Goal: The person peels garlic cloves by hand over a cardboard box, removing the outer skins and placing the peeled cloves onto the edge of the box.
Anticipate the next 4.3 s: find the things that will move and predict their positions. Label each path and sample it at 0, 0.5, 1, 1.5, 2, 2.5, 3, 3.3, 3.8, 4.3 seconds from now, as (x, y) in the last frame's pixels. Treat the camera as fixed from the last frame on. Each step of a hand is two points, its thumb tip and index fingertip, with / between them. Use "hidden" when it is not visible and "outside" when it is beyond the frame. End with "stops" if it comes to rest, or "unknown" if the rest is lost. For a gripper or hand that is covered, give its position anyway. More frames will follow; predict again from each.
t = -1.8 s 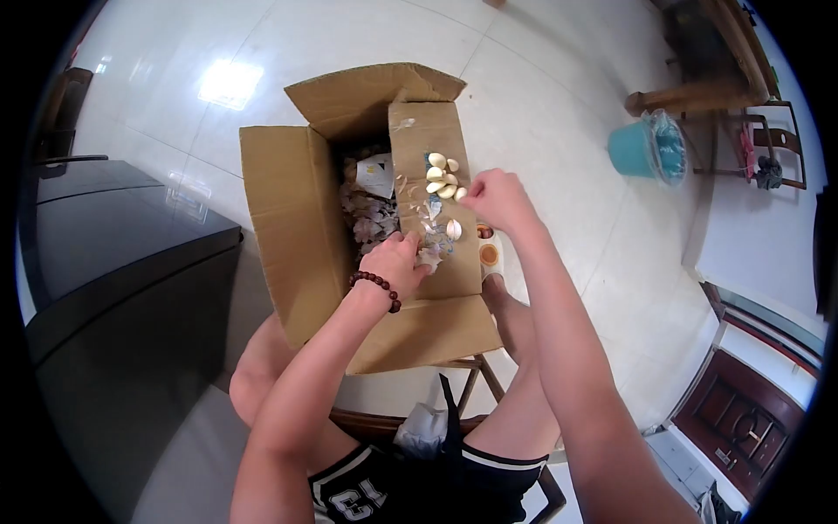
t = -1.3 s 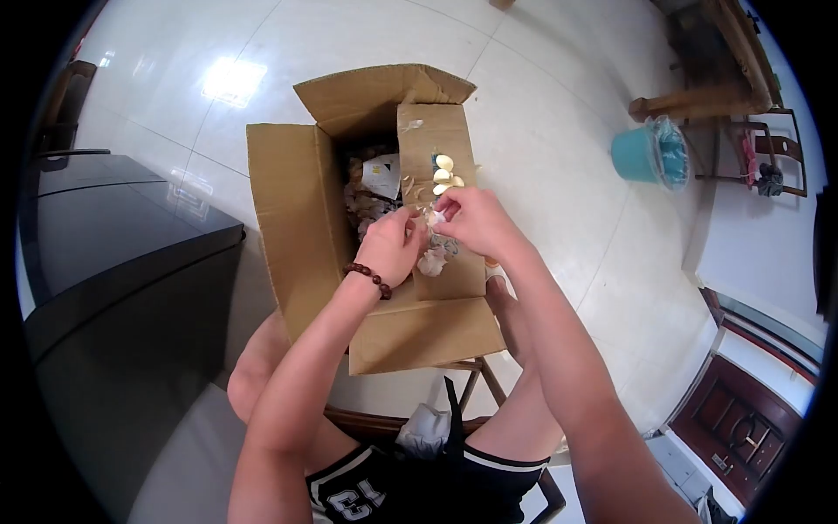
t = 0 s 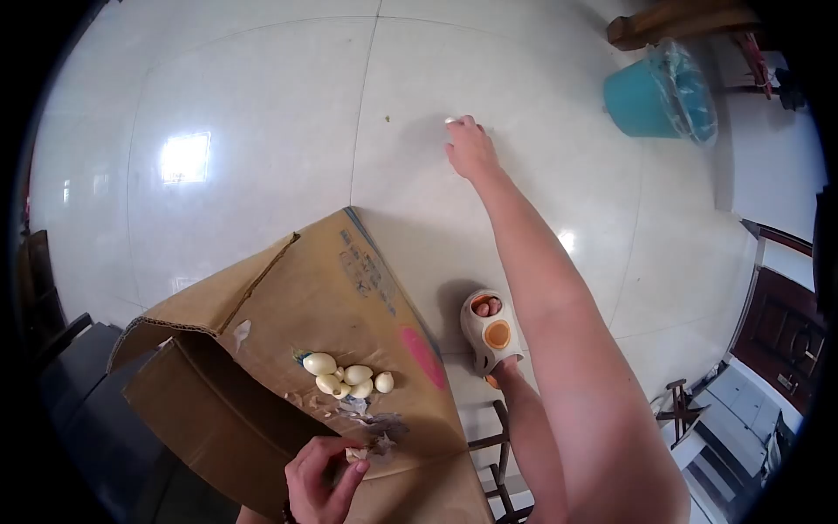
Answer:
garlic clove with papery skin: (356, 455) (335, 465) (298, 493) outside outside outside outside outside (208, 523) (205, 523)
small peeled garlic clove: (450, 122) (430, 153) (241, 459) hidden hidden hidden hidden hidden hidden hidden
left hand: (360, 460)/(357, 446) (340, 468)/(338, 451) (305, 507)/(303, 488) outside outside outside outside outside (200, 522)/(187, 505) (198, 523)/(187, 507)
right hand: (452, 147)/(450, 123) (445, 154)/(448, 145) (266, 444)/(253, 431) (264, 493)/(253, 477) outside outside outside outside outside outside

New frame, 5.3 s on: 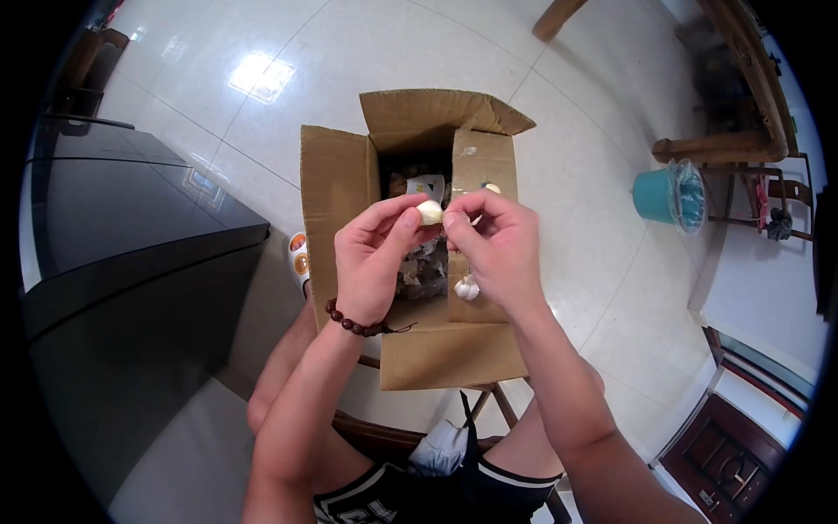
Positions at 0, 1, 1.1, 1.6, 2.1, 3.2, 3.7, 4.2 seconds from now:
garlic clove with papery skin: (428, 212) (408, 200) (406, 201) (419, 217) (437, 211) (429, 206) stops
left hand: (413, 215)/(421, 195) (396, 202)/(416, 192) (392, 201)/(410, 192) (426, 222)/(418, 204) (431, 228)/(433, 198) (415, 220)/(417, 197) stops
right hand: (449, 213)/(447, 220) (447, 225)/(451, 230) (452, 223)/(458, 227) (451, 244)/(449, 238) (446, 215)/(445, 213) (447, 213)/(440, 203) (451, 217)/(448, 201) (450, 217)/(448, 209)

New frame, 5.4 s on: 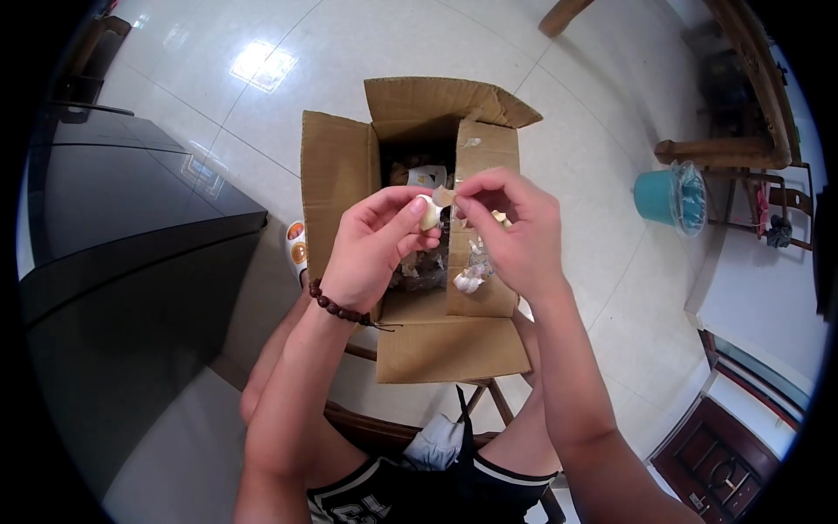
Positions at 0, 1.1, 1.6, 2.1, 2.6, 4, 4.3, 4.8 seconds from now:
left hand: (413, 198)/(430, 194) (428, 211)/(436, 205) (403, 190)/(435, 201) (408, 195)/(432, 207) (421, 209)/(437, 194) stops
right hand: (464, 202)/(465, 193) (455, 217)/(452, 204) (456, 216)/(459, 206) (445, 220)/(443, 190) (448, 215)/(457, 212) (436, 230)/(441, 206) (440, 224)/(450, 215) (442, 214)/(448, 199)

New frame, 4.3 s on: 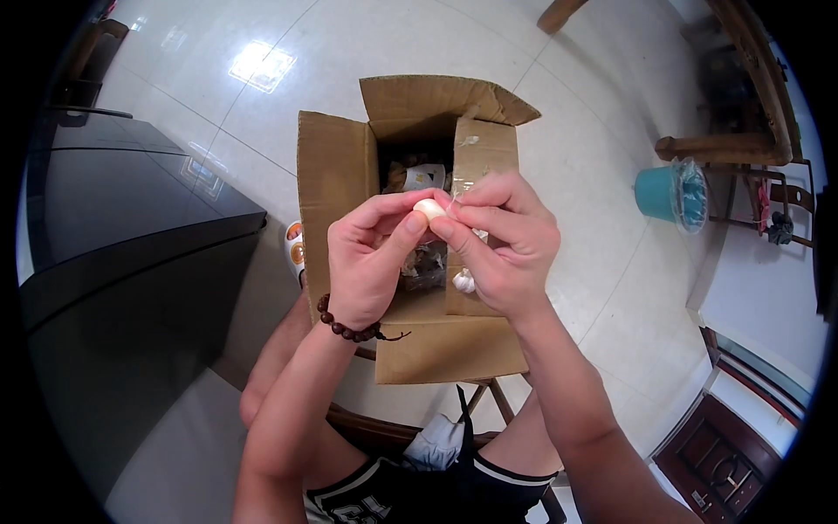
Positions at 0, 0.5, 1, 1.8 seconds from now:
garlic clove with papery skin: (429, 211) (423, 203) (425, 204) (407, 189)
left hand: (413, 214)/(428, 190) (411, 209)/(421, 187) (413, 212)/(421, 186) (402, 206)/(397, 173)
right hand: (435, 224)/(445, 215) (437, 214)/(444, 199) (442, 220)/(447, 210) (452, 204)/(450, 190)

